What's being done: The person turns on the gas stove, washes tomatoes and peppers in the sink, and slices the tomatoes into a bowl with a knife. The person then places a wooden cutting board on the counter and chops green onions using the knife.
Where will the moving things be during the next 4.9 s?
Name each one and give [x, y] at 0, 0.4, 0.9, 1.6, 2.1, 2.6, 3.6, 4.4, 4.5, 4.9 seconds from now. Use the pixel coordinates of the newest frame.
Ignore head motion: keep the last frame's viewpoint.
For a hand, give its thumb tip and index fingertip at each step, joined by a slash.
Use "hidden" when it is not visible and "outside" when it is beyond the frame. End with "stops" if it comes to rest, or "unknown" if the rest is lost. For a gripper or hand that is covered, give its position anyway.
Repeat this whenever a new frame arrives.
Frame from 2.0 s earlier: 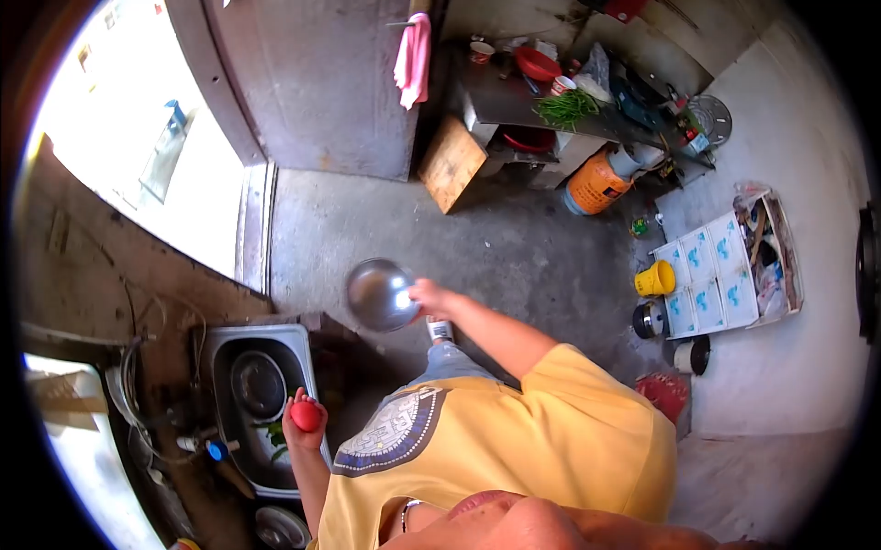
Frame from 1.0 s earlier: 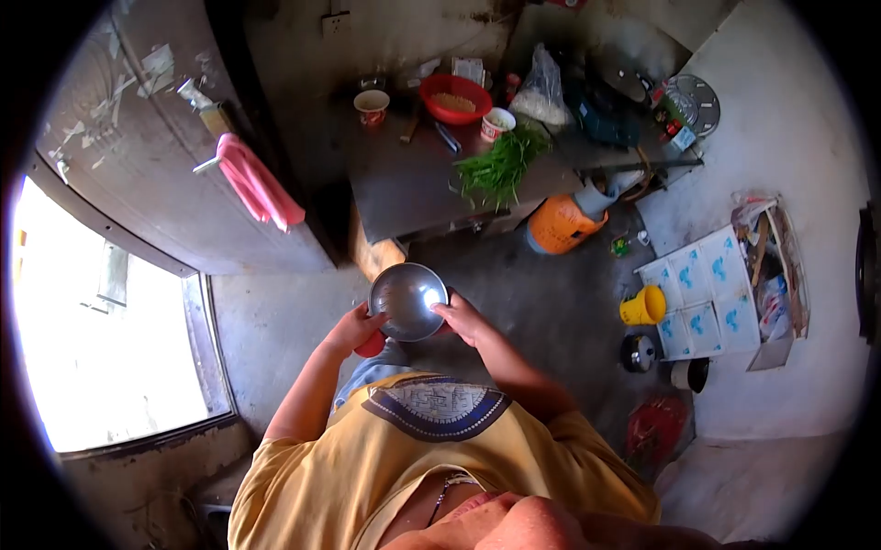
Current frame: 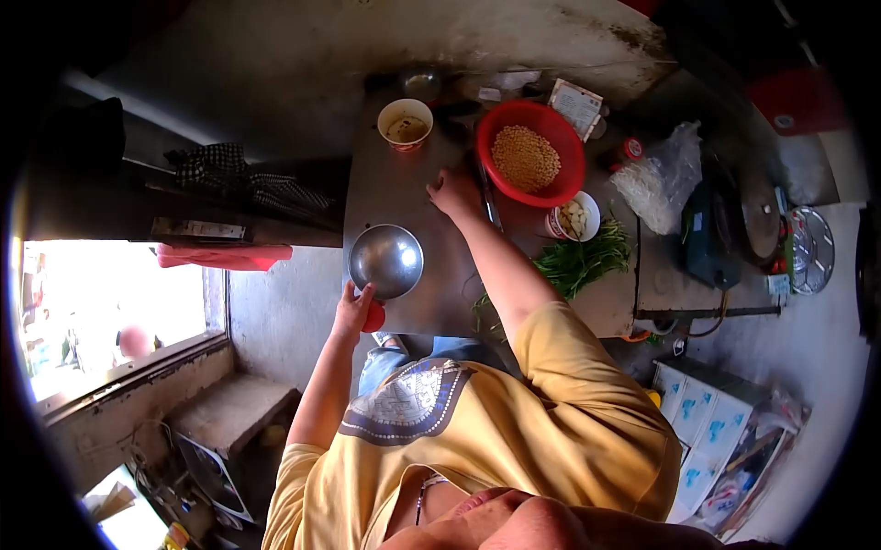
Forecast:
red tomato: [372, 316] [353, 324] [347, 321] [343, 312] [349, 307] [361, 305] [365, 301] [374, 294] [367, 304] [371, 297]
cleaver with wooden handle: [449, 151] [446, 215] [413, 260] [373, 306] [382, 303] [398, 297] [406, 295] [377, 308] stops
left hand: [370, 285]/[368, 281] [345, 298]/[357, 300] [335, 319]/[348, 300] [353, 318]/[351, 294] [357, 311]/[360, 288] [362, 305]/[364, 286] [363, 302]/[369, 284] [372, 298]/[380, 288] [370, 301]/[379, 290] [370, 294]/[377, 285]
right hand: [432, 189]/[441, 180] [449, 275]/[454, 263] [421, 322]/[426, 328] [412, 340]/[396, 322] [420, 333]/[408, 314] [431, 324]/[422, 308] [435, 324]/[428, 309] [418, 337]/[409, 319] [426, 330]/[418, 313] [423, 330]/[413, 312]

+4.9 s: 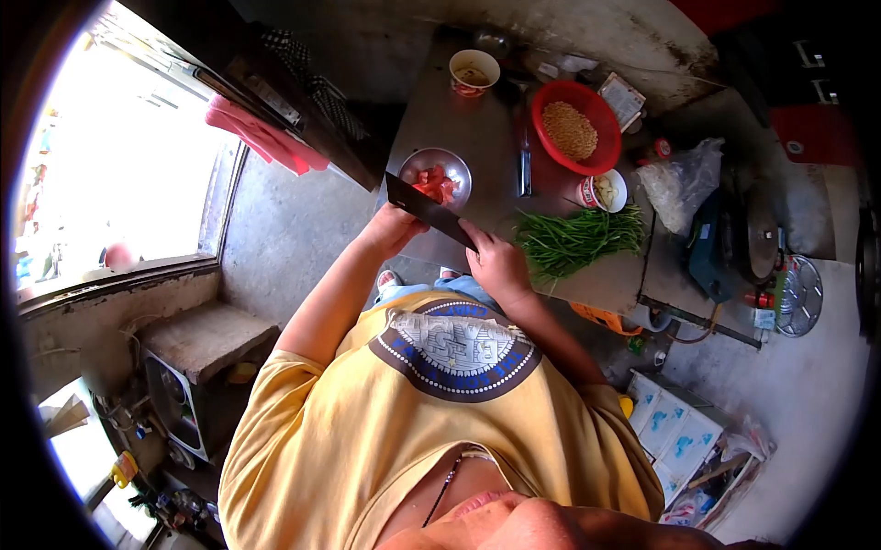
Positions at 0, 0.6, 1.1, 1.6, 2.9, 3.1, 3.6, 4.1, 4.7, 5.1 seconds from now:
cleaver with wooden handle: [429, 210] [440, 207] [439, 205] [449, 210] [446, 203] [453, 203] [456, 208] [440, 199] [454, 204] [462, 209]
right hand: [472, 240]/[467, 220] [477, 241]/[474, 222] [477, 239]/[473, 221] [481, 242]/[478, 222] [480, 235]/[476, 220] [484, 238]/[481, 224] [485, 241]/[482, 227] [476, 237]/[472, 218] [482, 238]/[480, 226] [487, 238]/[486, 229]

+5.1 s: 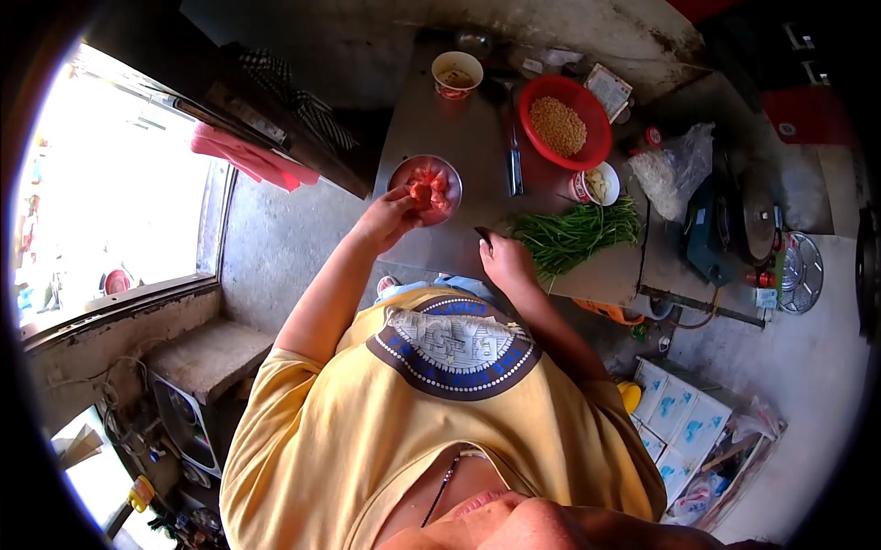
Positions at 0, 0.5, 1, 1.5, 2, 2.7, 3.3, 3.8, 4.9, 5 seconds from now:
cleaver with wooden handle: [454, 216] [444, 215] [441, 214] [440, 207] [443, 215] [459, 203] [486, 170] [472, 167] hidden hidden
left hand: [414, 196]/[421, 188] [422, 201]/[427, 196] [417, 201]/[423, 202] [424, 198]/[419, 196] [420, 197]/[417, 194] [421, 195]/[420, 187] [364, 231]/[368, 219] [280, 359]/[279, 348] [273, 508]/[273, 504] [252, 505]/[253, 500]
right hand: [482, 243]/[480, 233] [471, 243]/[468, 229] [476, 250]/[473, 234] [476, 244]/[474, 230] [470, 244]/[466, 232] [480, 245]/[484, 248] [493, 215]/[501, 191] [456, 215]/[455, 197] [197, 450]/[198, 450] [198, 450]/[197, 450]

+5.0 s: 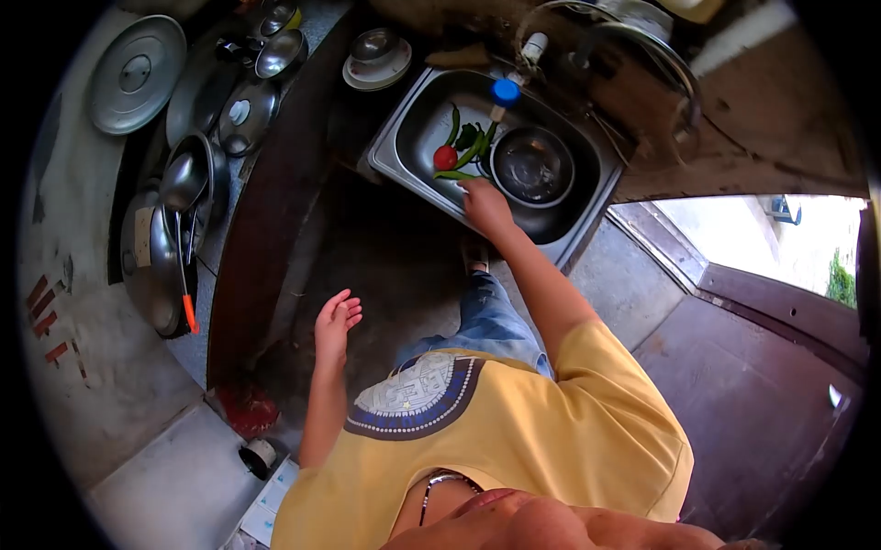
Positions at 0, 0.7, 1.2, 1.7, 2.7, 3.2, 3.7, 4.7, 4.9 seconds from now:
red tomato: [445, 158] [439, 179] [492, 153] [494, 164] [456, 151] [486, 208] [597, 363] [586, 523] [579, 530]
cleaver with wooden handle: hidden hidden hidden hidden hidden [562, 542] [562, 542] [575, 543] outside
blue tap knob: [505, 92] [505, 92] [500, 90] [518, 124] [503, 89] [518, 111] [518, 111] hidden hidden
left hand: [344, 303]/[348, 291] [429, 135]/[446, 145] [488, 115]/[499, 125] [493, 118]/[501, 126] [475, 146]/[481, 141] [491, 250]/[503, 222] [589, 402]/[606, 391] [582, 549]/[590, 539] outside/[582, 544]
right hand: [465, 194]/[462, 184] [440, 152]/[455, 138] [488, 101]/[501, 87] [496, 127]/[495, 126] [490, 104]/[517, 100] [490, 464]/[500, 462] [468, 537]/[469, 536] [558, 540]/[560, 544] outside

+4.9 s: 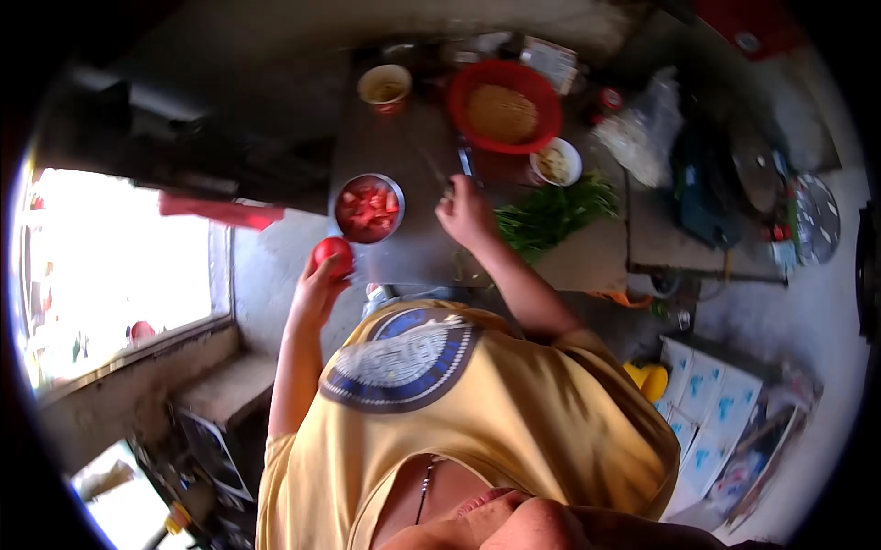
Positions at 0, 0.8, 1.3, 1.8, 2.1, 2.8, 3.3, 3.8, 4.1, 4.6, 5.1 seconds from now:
red tomato: [333, 257] hidden hidden [352, 234] [350, 225] [362, 228] [353, 231] [344, 235] stops
cleaver with wooden handle: [427, 161] [373, 243] [356, 243] [365, 230] [379, 225] [371, 225] [359, 236] [376, 225] [353, 238] [370, 229] [353, 249]
left hand: [334, 256]/[333, 242] [353, 237]/[364, 233] [353, 234]/[360, 234] [366, 236]/[343, 218] [363, 235]/[339, 216] [369, 239]/[344, 217] [368, 239]/[356, 221] [335, 231]/[347, 220] [346, 229]/[356, 221] [344, 246]/[356, 238] [361, 242]/[362, 226]
right hand: [446, 201]/[454, 184] [424, 259]/[407, 234] [407, 256]/[396, 235] [410, 252]/[407, 236] [419, 250]/[418, 238] [410, 250]/[411, 243] [410, 253]/[403, 234] [417, 242]/[412, 230] [402, 252]/[394, 232] [416, 247]/[409, 231] [405, 256]/[392, 236]

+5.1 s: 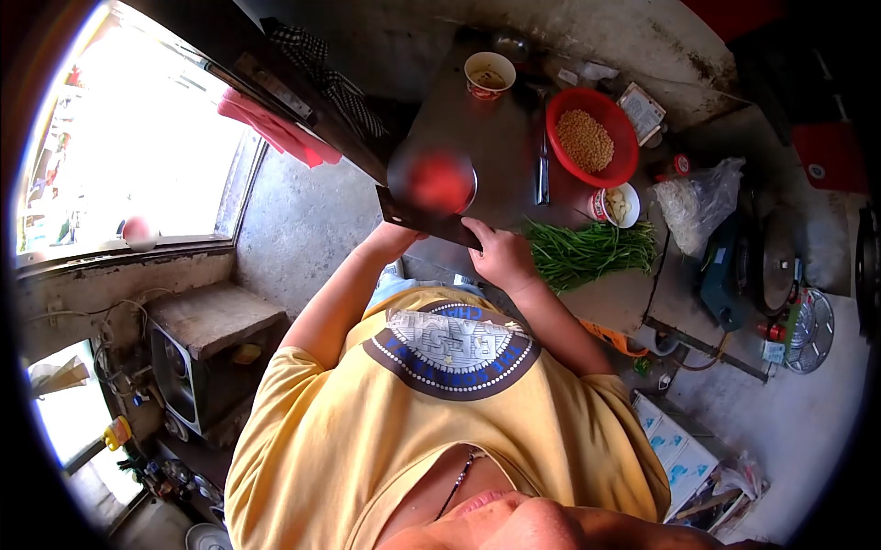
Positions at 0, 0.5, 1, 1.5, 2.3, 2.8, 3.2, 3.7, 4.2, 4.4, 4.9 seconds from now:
red tomato: [423, 208] [419, 201] hidden hidden hidden hidden hidden [426, 201] [422, 191] stops
cleaver with wooden handle: [425, 220] [458, 207] [430, 218] [435, 208] [440, 211] [434, 209] [432, 211] [439, 205] [457, 196] [464, 199] [453, 197]
left hand: [435, 217]/[438, 200] [431, 208]/[431, 195] [441, 208]/[444, 194] [439, 213]/[442, 204] [436, 208]/[438, 199] [433, 204]/[439, 198] [435, 206]/[443, 203] [433, 204]/[432, 193] [423, 192]/[418, 188] stops
right hand: [473, 245]/[469, 221] [488, 235]/[487, 222] [474, 245]/[471, 221] [477, 235]/[473, 216] [480, 239]/[476, 218] [475, 235]/[472, 217] [479, 236]/[475, 218] [473, 236]/[471, 217] [486, 238]/[486, 234] [487, 238]/[488, 237] [477, 237]/[478, 233]

